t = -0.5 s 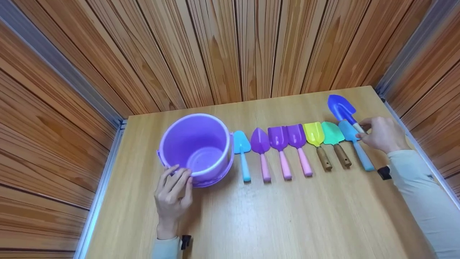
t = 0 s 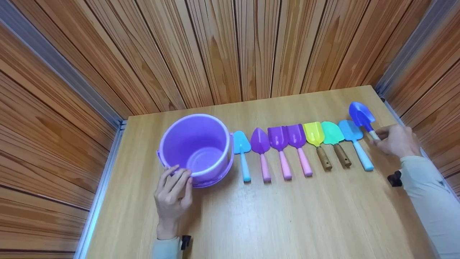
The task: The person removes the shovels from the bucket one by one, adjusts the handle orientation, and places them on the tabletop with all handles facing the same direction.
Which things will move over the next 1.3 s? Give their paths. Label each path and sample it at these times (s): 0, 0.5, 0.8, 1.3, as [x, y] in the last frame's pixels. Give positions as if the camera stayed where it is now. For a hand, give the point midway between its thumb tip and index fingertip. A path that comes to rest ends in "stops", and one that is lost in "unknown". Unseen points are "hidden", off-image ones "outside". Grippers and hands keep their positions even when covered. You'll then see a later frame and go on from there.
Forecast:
dark blue toy shovel: [364, 119] [372, 127] [374, 131] hidden
right hand: [377, 139] [384, 146] [386, 149] unknown

